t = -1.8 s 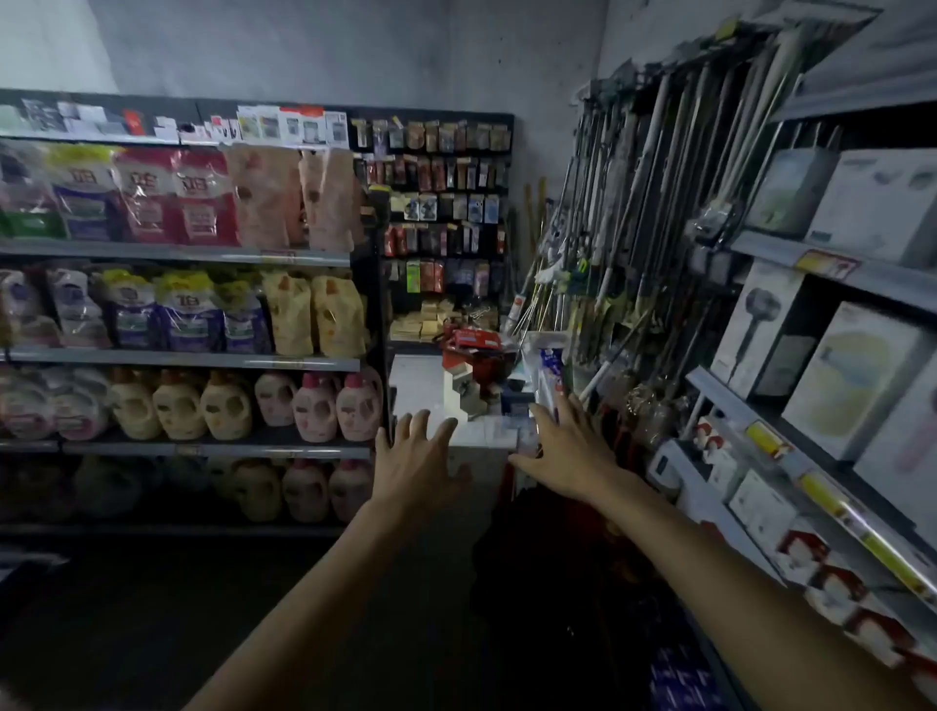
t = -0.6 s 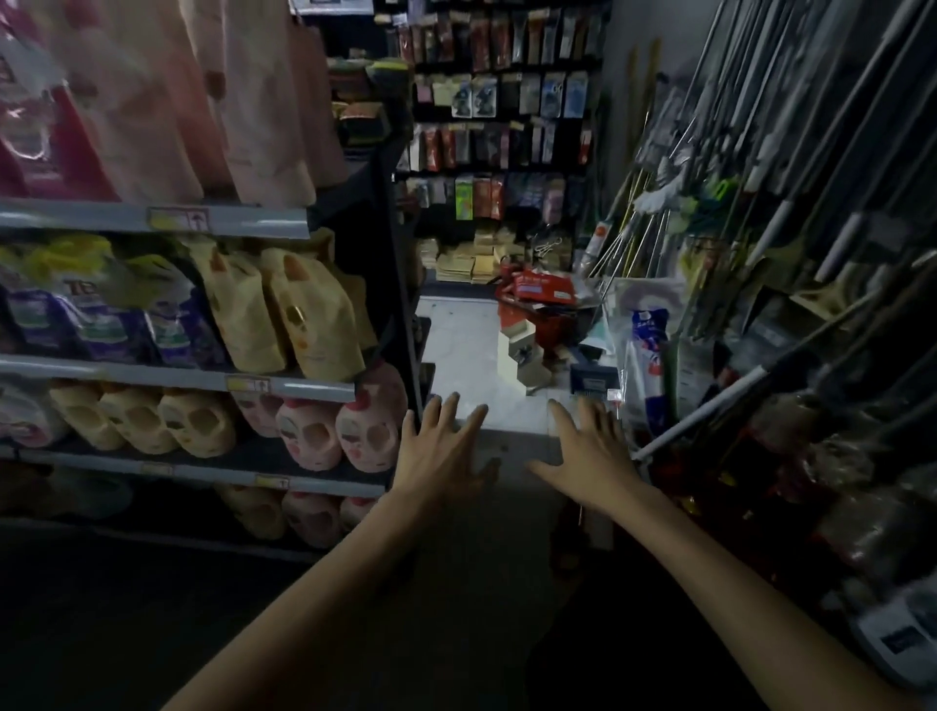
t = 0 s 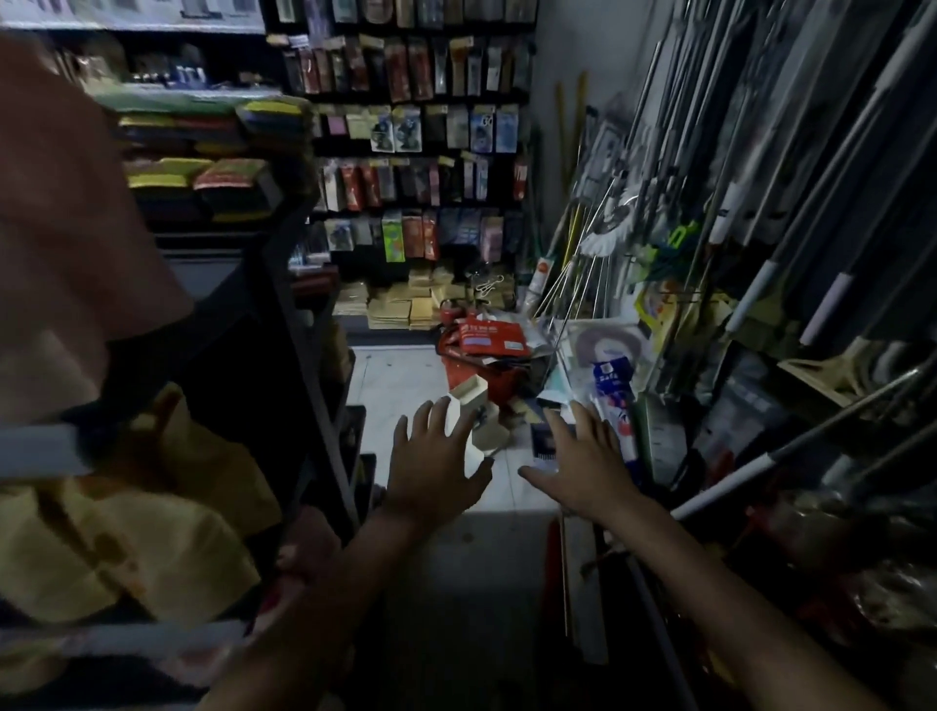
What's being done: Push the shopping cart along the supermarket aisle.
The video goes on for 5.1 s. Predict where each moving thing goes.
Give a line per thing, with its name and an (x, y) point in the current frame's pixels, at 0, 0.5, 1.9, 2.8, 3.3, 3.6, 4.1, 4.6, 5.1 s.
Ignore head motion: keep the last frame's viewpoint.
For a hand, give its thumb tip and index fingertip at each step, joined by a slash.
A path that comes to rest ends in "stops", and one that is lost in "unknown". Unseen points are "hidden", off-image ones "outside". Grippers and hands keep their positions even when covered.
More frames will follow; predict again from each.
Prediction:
left hand: (491, 463)/(471, 411) (502, 314)/(485, 283) (335, 222)/(313, 215) (175, 227)/(154, 232) (106, 222)/(89, 223) (66, 233)/(49, 232) (18, 231)/(7, 233) outside outside
right hand: (518, 463)/(549, 402) (520, 319)/(535, 285) (347, 218)/(340, 203) (186, 227)/(175, 217) (123, 219)/(119, 212) (89, 226)/(89, 220) (47, 223)/(50, 216) (28, 238)/(35, 234) (10, 282)/(22, 280)

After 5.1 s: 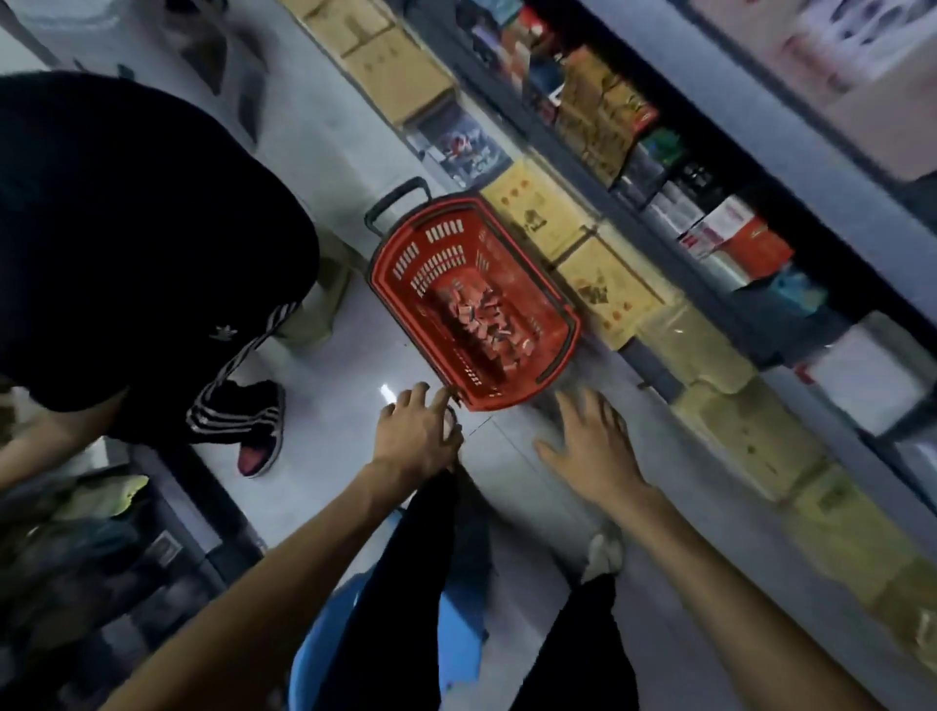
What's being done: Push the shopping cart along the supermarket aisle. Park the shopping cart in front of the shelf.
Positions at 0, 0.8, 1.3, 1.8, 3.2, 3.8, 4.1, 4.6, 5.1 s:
red shopping basket cart: (471, 301) (475, 297) (485, 312) (610, 437) (640, 473) stops
left hand: (460, 427)/(447, 384) (438, 346)/(412, 344) (464, 372)/(453, 364) (592, 506)/(579, 490) (651, 479)/(655, 454) (630, 541)/(656, 519) (640, 521)/(661, 495) (673, 458)/(691, 439) (626, 453)/(658, 436)
right hand: (535, 442)/(563, 390) (520, 369)/(539, 373) (553, 392)/(564, 378) (686, 536)/(697, 517) (670, 526)/(698, 504) (638, 579)/(683, 566) (646, 552)/(684, 531) (688, 509)/(712, 486) (666, 527)/(684, 504)

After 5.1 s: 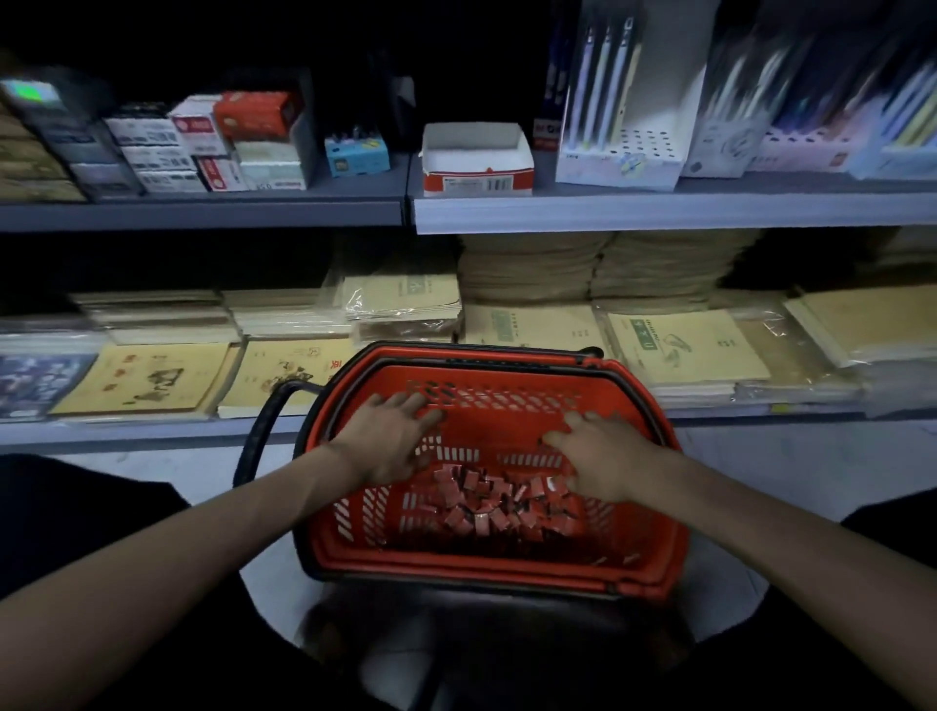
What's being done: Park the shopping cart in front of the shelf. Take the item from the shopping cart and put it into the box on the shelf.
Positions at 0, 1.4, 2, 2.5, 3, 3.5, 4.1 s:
handful of small red erasers: hidden hidden (293, 486) (293, 486) (297, 475) (248, 348) (255, 308)
left hand: (434, 455)/(445, 404) (267, 533)/(247, 516) (292, 517)/(286, 512) (275, 526)/(263, 520) (299, 470)/(296, 484) (293, 337)/(327, 339) (293, 303)/(314, 302)
right hand: (563, 481)/(549, 439) (408, 486)/(402, 458) (385, 539)/(326, 498) (391, 525)/(341, 512) (361, 524)/(341, 503) (297, 389)/(264, 366) (302, 329)/(263, 300)

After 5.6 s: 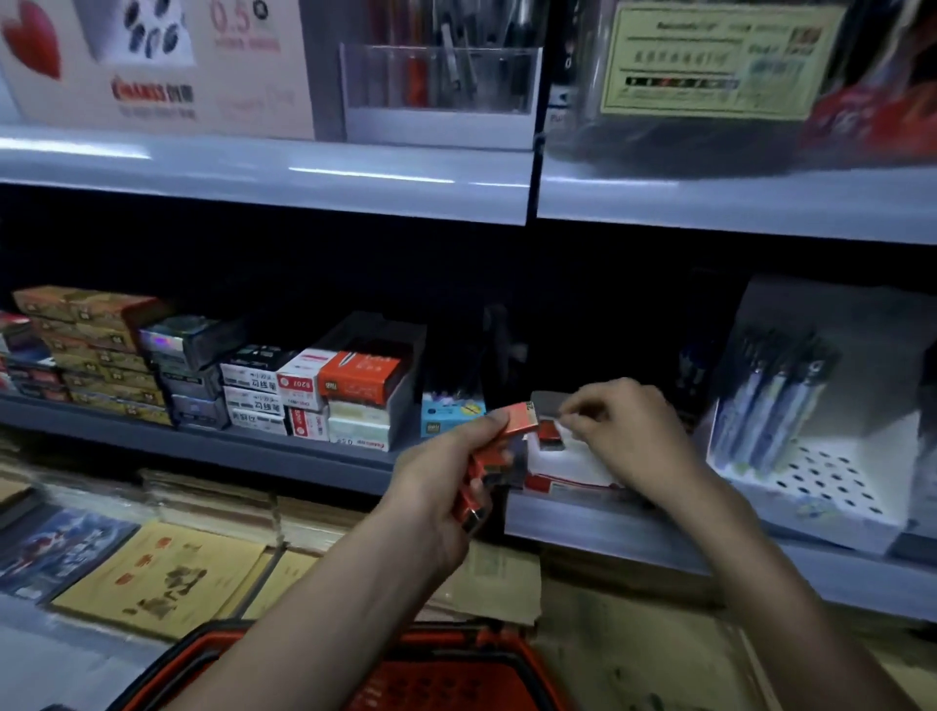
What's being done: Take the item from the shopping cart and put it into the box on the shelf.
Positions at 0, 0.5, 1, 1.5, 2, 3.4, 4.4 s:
handful of small red erasers: (483, 469) (506, 454) (525, 471) (508, 463) (490, 466) (534, 424) (508, 411)
left hand: (509, 420)/(509, 434) (502, 391)/(531, 429) (517, 390)/(552, 438) (537, 423)/(542, 436) (505, 417)/(535, 428) (547, 370)/(564, 407) (508, 393)/(514, 369)
right hand: (561, 414)/(557, 421) (604, 418)/(597, 422) (532, 422)/(540, 432) (577, 421)/(568, 433) (614, 396)/(611, 395) (556, 397)/(552, 416) (589, 395)/(577, 391)

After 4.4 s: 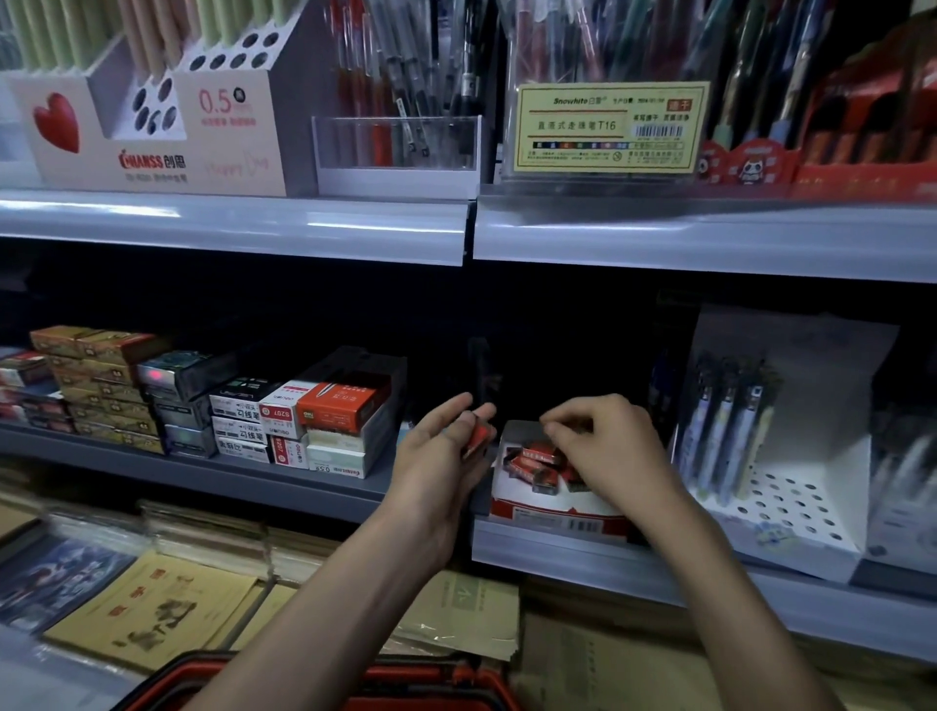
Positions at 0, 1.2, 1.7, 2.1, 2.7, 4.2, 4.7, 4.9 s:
handful of small red erasers: (477, 438) (544, 467) stops
left hand: (469, 419)/(476, 397) (420, 563)/(423, 494) outside outside outside outside outside outside
right hand: (550, 421)/(539, 418) (448, 582)/(467, 499) outside outside outside outside outside outside

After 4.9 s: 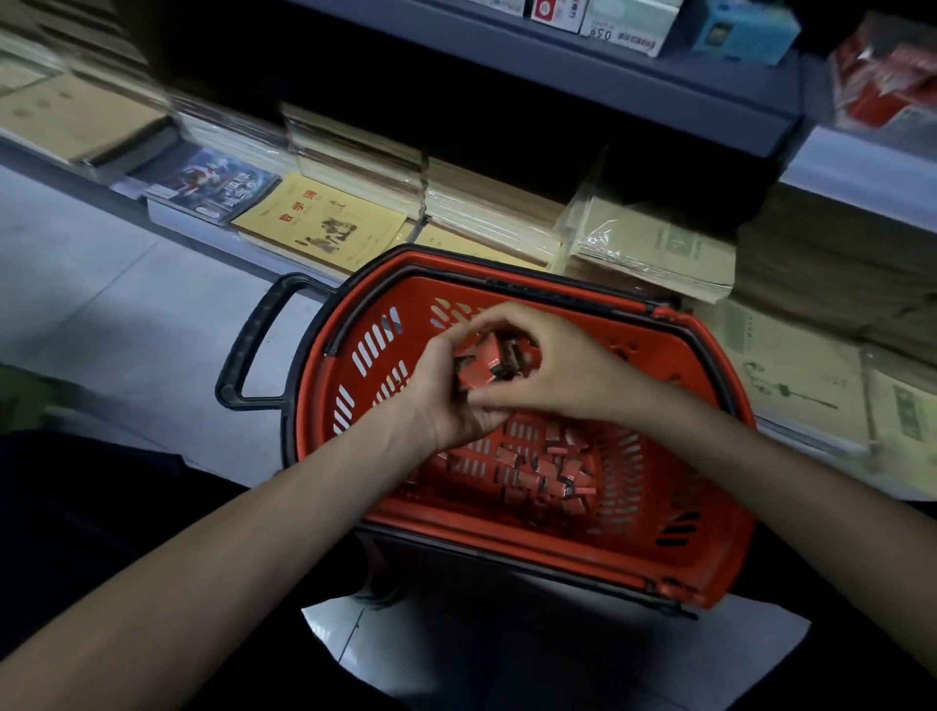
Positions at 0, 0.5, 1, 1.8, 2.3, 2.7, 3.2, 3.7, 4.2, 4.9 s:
handful of small red erasers: (490, 362) (473, 380) (464, 402) (487, 395) (570, 351) (813, 195) (931, 69) (935, 56) (927, 68) (920, 68)
few small red erasers: hidden hidden (545, 468) (562, 361) (617, 297) outside hidden hidden hidden hidden
left hand: (490, 323)/(517, 351) (480, 363)/(505, 356) (478, 380)/(499, 374) (497, 345)/(524, 366) (602, 271)/(634, 316) (839, 85)/(862, 152) outside outside outside outside
right hand: (471, 396)/(466, 338) (561, 467)/(551, 434) (544, 470)/(540, 453) (548, 375)/(552, 350) (597, 325)/(616, 289) outside outside outside outside outside

